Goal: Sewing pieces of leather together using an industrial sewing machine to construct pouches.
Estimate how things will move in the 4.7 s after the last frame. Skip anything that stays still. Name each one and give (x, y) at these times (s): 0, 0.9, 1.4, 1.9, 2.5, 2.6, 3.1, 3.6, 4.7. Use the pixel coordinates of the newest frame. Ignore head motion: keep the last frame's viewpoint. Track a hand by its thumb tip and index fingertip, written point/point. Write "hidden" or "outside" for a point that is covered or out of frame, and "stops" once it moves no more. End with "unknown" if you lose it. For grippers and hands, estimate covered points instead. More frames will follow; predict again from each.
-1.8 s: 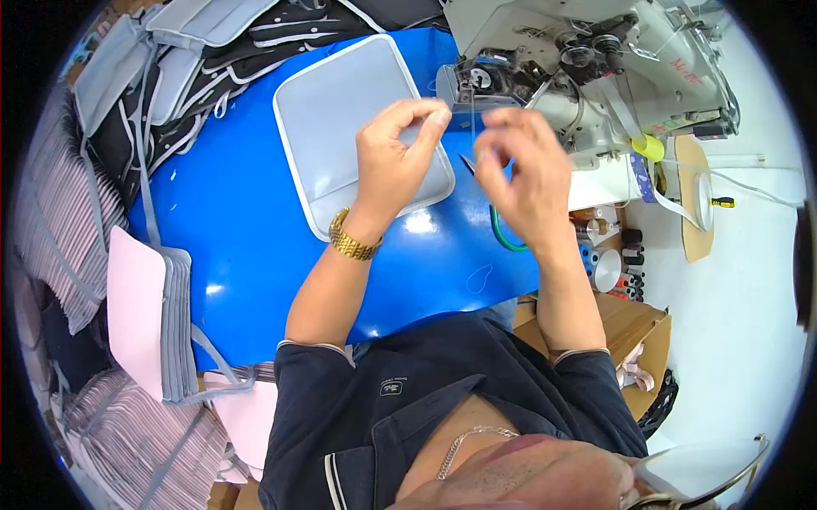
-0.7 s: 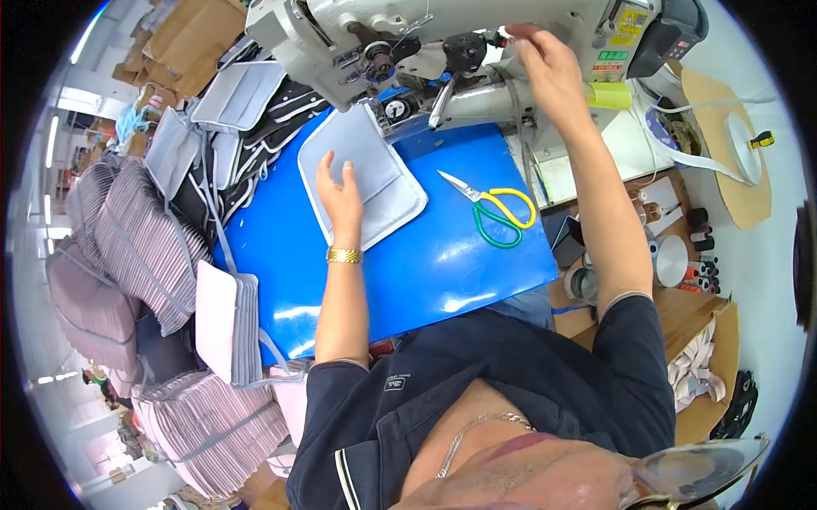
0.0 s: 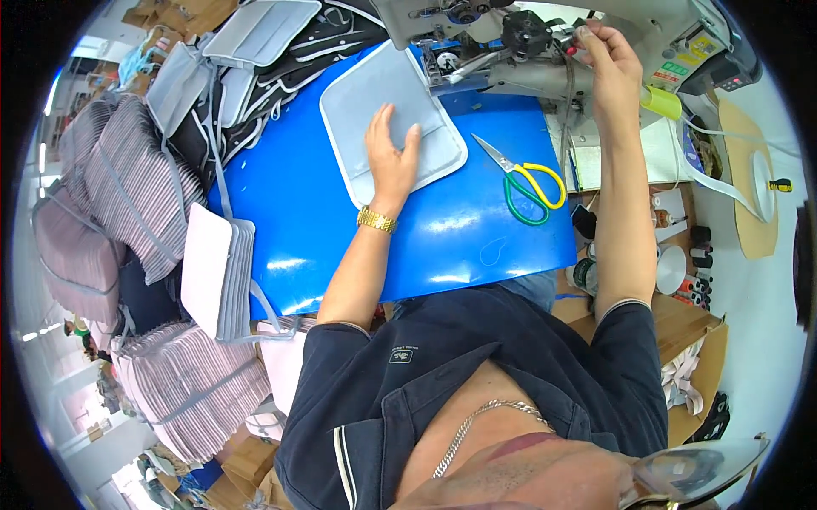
gray zippered pouch with pink lining: (389, 121) (381, 126) (390, 133) (377, 178) (385, 204) (402, 200) (406, 191) (402, 191) (391, 267)
pink leather panel: (283, 365) (283, 365) (283, 365) (283, 365) (283, 365) (283, 365) (283, 365) (308, 362) (405, 213)
green and yellow scissors: (522, 180) (522, 180) (522, 174) (514, 143) stops
left hand: (421, 130)/(394, 106) (440, 68)/(420, 53) (419, 193)/(413, 172) (425, 246)/(424, 241) (459, 306)/(462, 292) (464, 312)/(469, 299) (227, 274)/(224, 274) (288, 366)/(277, 368) (361, 221)/(358, 212)
right hand: (589, 33)/(586, 24) (604, 62)/(602, 44) (504, 191)/(504, 165) (419, 146)/(403, 149) (443, 257)/(434, 249) (453, 254)/(447, 247) (452, 242)/(449, 233) (475, 230)/(467, 211) (434, 260)/(446, 248)

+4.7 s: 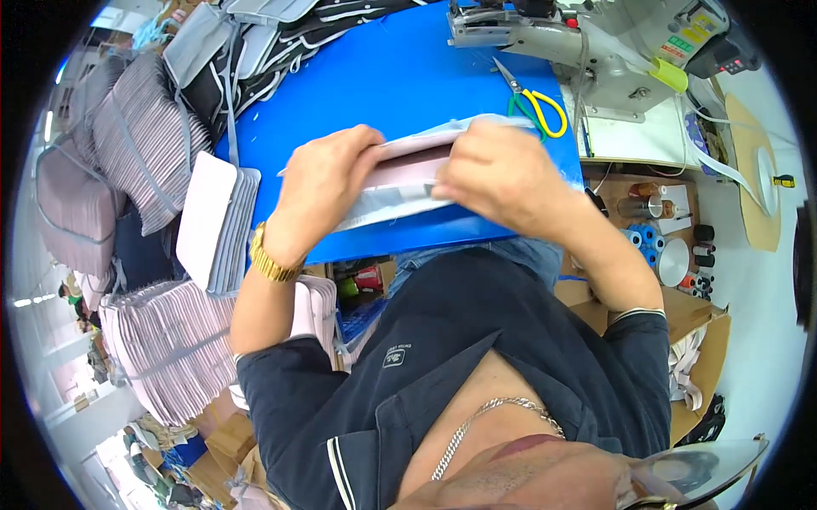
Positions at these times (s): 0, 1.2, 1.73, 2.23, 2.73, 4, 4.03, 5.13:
gray zippered pouch with pink lining: (402, 194) (407, 157) (415, 159) (432, 136) (458, 108) (428, 71) (428, 71) (418, 34)
pink leather panel: (421, 140) (381, 119) (303, 57) (344, 31) (551, 128) (490, 102) (489, 101) (464, 47)
left hand: (374, 150)/(372, 144) (377, 135)/(371, 125) (393, 112)/(394, 100) (419, 86)/(425, 79) (439, 32)/(438, 22) outside outside (431, 58)/(421, 55)
right hand: (447, 193)/(460, 180) (471, 124)/(490, 116) (448, 141)/(446, 128) (463, 116)/(468, 112) (481, 64)/(466, 55) (463, 45)/(462, 43) (463, 45)/(462, 42) (447, 75)/(466, 63)

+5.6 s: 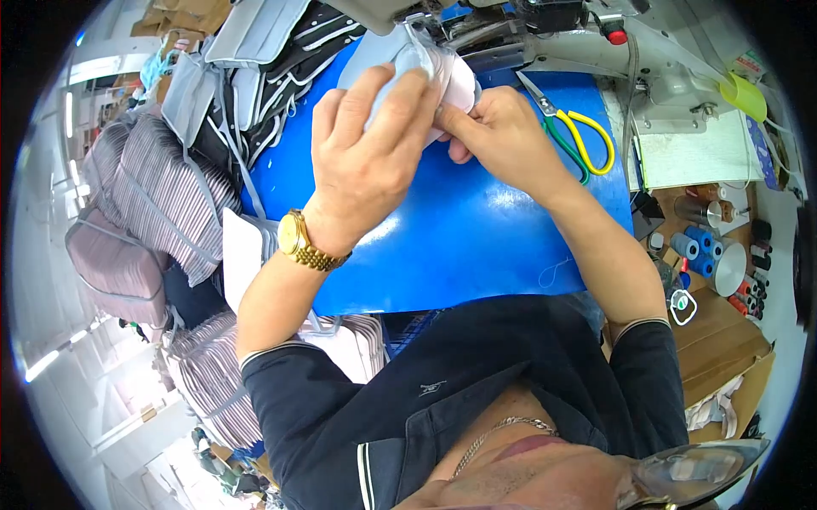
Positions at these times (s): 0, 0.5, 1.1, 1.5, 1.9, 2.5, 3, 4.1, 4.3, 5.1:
gray zippered pouch with pink lining: (393, 61) (395, 60) (358, 110) (431, 206) (433, 147) (406, 114) (388, 61) (398, 61) (387, 61) (353, 101)
pink leather panel: (461, 84) (461, 73) (451, 63) (470, 199) (490, 180) (470, 118) (460, 91) (457, 78) (462, 82) (454, 168)
left hand: (417, 120)/(433, 82) (442, 111)/(458, 80) (452, 73)/(448, 58) (451, 73)/(442, 57) (460, 115)/(447, 92) (487, 181)/(475, 151) (455, 83)/(446, 83) (412, 116)/(432, 82) (427, 125)/(449, 95) (440, 79)/(450, 58)
right hand: (434, 114)/(457, 140) (437, 115)/(442, 138) (433, 94)/(433, 118) (441, 87)/(466, 128) (467, 130)/(491, 142) (470, 191)/(485, 204) (451, 105)/(467, 134) (441, 101)/(453, 126) (433, 117)/(438, 135) (436, 90)/(434, 119)

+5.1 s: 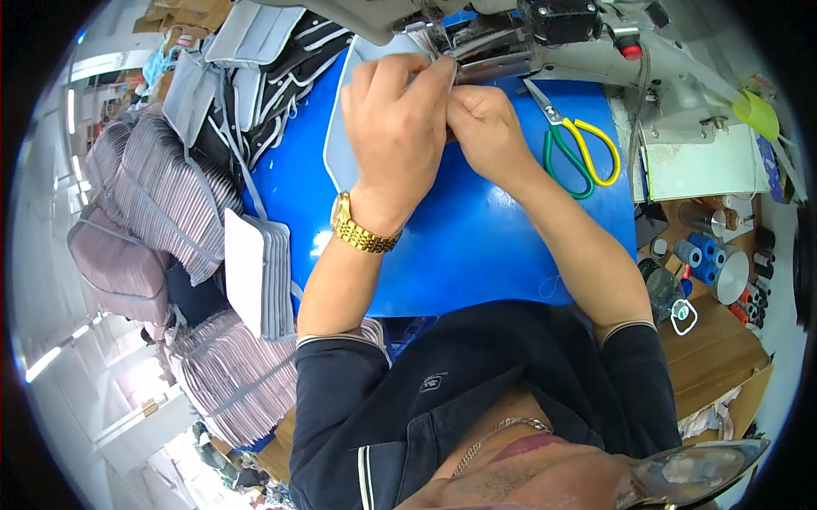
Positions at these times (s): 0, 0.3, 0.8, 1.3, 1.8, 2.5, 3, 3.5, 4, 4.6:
gray zippered pouch with pink lining: (351, 108) (422, 221) (464, 207) (440, 168) (425, 118) (414, 71) (399, 76) (388, 75) (387, 57) (424, 224)
pink leather panel: (455, 179) (451, 215) (516, 210) (508, 207) (501, 180) (462, 106) (464, 84) (464, 96) (453, 75) (457, 217)
left hand: (440, 85)/(451, 64) (452, 76)/(449, 66) (452, 102)/(445, 73) (479, 303)/(497, 281) (481, 201)/(492, 182) (455, 86)/(450, 68) (424, 134)/(422, 100) (429, 146)/(449, 113) (431, 103)/(451, 76) (451, 75)/(449, 60)
right hand: (437, 96)/(435, 125) (452, 85)/(456, 120) (463, 93)/(479, 96) (465, 121)/(454, 78) (468, 108)/(453, 78) (475, 100)/(479, 85) (452, 154)/(432, 109) (432, 131)/(432, 158) (421, 108)/(425, 133) (447, 92)/(449, 124)

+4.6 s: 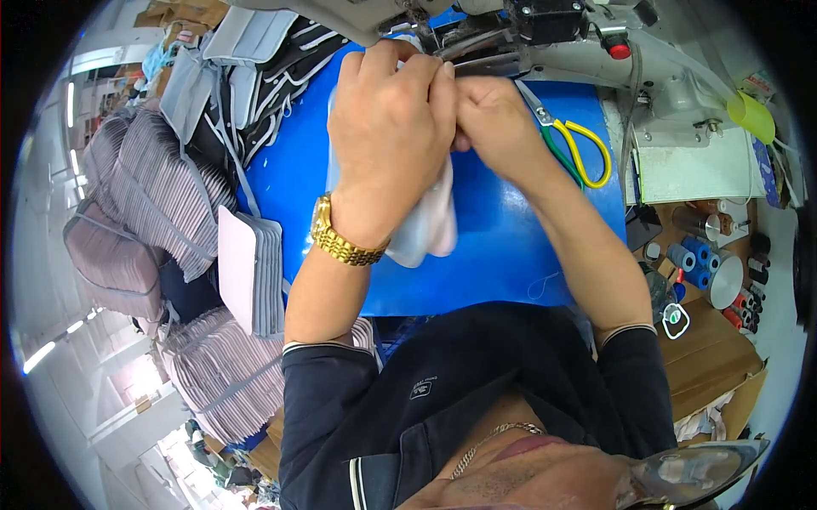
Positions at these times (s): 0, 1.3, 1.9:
gray zippered pouch with pink lining: (411, 223) (372, 74) (377, 75)
pink leather panel: (444, 217) (452, 118) (459, 92)
left hand: (440, 75)/(439, 61) (441, 103)/(440, 82) (416, 110)/(403, 98)
right hand: (437, 92)/(439, 125) (437, 112)/(447, 134) (421, 118)/(412, 132)

